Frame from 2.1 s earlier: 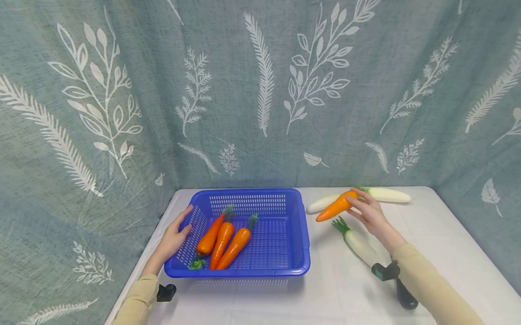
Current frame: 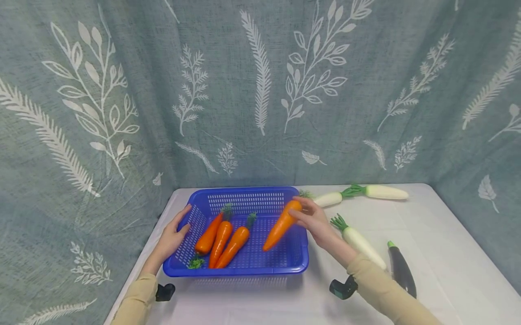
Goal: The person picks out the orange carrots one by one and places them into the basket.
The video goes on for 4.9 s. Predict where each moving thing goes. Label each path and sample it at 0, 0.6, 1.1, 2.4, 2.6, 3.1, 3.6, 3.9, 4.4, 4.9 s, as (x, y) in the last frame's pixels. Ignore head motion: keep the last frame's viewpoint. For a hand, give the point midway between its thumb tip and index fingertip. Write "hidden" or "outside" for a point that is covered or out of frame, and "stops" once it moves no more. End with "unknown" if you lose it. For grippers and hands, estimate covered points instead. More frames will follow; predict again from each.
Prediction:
light orange carrot: (282, 225) (273, 226) (266, 232) (255, 239) (256, 240) (253, 242) (252, 244) stops
right hand: (281, 204) (272, 205) (265, 209) (254, 218) (254, 219) (249, 220) (248, 226) stops

